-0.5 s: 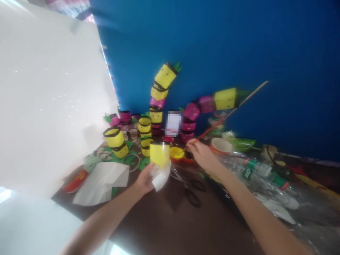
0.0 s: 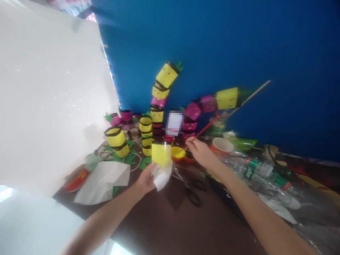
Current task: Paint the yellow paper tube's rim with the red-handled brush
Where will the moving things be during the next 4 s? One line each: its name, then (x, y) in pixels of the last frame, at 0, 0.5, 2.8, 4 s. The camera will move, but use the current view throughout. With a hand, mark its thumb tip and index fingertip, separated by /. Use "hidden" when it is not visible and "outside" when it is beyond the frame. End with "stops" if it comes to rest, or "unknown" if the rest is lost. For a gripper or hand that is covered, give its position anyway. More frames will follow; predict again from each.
red-handled paintbrush: (203, 130) (229, 165) (208, 210) (207, 203)
right hand: (188, 143)/(186, 146) (204, 155)/(202, 154) (201, 198)/(194, 194) (201, 194)/(194, 187)

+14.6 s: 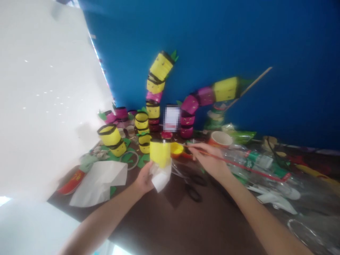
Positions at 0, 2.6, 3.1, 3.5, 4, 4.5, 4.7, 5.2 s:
red-handled paintbrush: (231, 162) (218, 201) (217, 203) (216, 205) (210, 209) (208, 215) (206, 210) (206, 213)
left hand: (153, 162)/(162, 161) (155, 162)/(161, 161) (156, 163)/(162, 162) (156, 164)/(162, 163) (157, 163)/(163, 163) (160, 163)/(163, 164) stops
right hand: (191, 148)/(189, 149) (200, 184)/(193, 187) (199, 187)/(192, 181) (202, 189)/(193, 187) (196, 195)/(189, 189) (194, 199)/(187, 197) (193, 194)/(185, 190) (193, 196)/(184, 191)

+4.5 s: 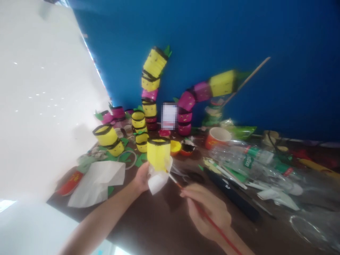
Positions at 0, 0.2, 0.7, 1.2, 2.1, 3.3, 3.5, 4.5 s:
yellow tube with black rim: (158, 154) (160, 155) (160, 155) (159, 154) (159, 155) (163, 159) (163, 159) hidden
red-handled paintbrush: (203, 213) (202, 208) (202, 210) (201, 217) (206, 213) (208, 209) (208, 207) (211, 140)
right hand: (190, 197)/(183, 195) (189, 192)/(181, 188) (189, 194)/(180, 189) (188, 199)/(180, 196) (193, 197)/(185, 196) (195, 192)/(187, 187) (193, 192)/(187, 187) (183, 141)/(181, 145)

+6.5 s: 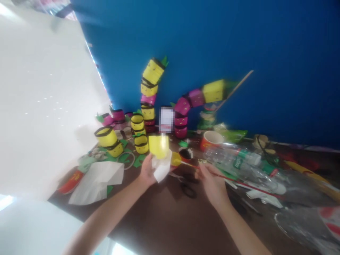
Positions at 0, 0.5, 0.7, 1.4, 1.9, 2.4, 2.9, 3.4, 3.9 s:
yellow tube with black rim: (159, 146) (162, 151) (164, 153) (164, 154) (164, 154) (165, 155) (166, 156) (165, 154) (163, 153)
red-handled paintbrush: (226, 178) (218, 196) (206, 198) (202, 203) (204, 206) (207, 210) (207, 210) (202, 206) (202, 212)
white tissue: (161, 169) (162, 175) (163, 177) (162, 178) (161, 178) (163, 179) (164, 179) (163, 179) (160, 177)
left hand: (153, 153)/(163, 153) (155, 157)/(166, 157) (156, 157)/(165, 156) (156, 159)/(165, 157) (155, 159)/(165, 158) (157, 161)/(165, 160) (156, 162)/(164, 161) (157, 161)/(165, 160) (156, 159)/(165, 158)
right hand: (199, 164)/(199, 168) (206, 181)/(200, 172) (198, 190)/(192, 179) (194, 192)/(187, 184) (198, 196)/(190, 189) (198, 196)/(189, 190) (199, 196)/(189, 189) (197, 195)/(188, 188) (196, 198)/(188, 193)

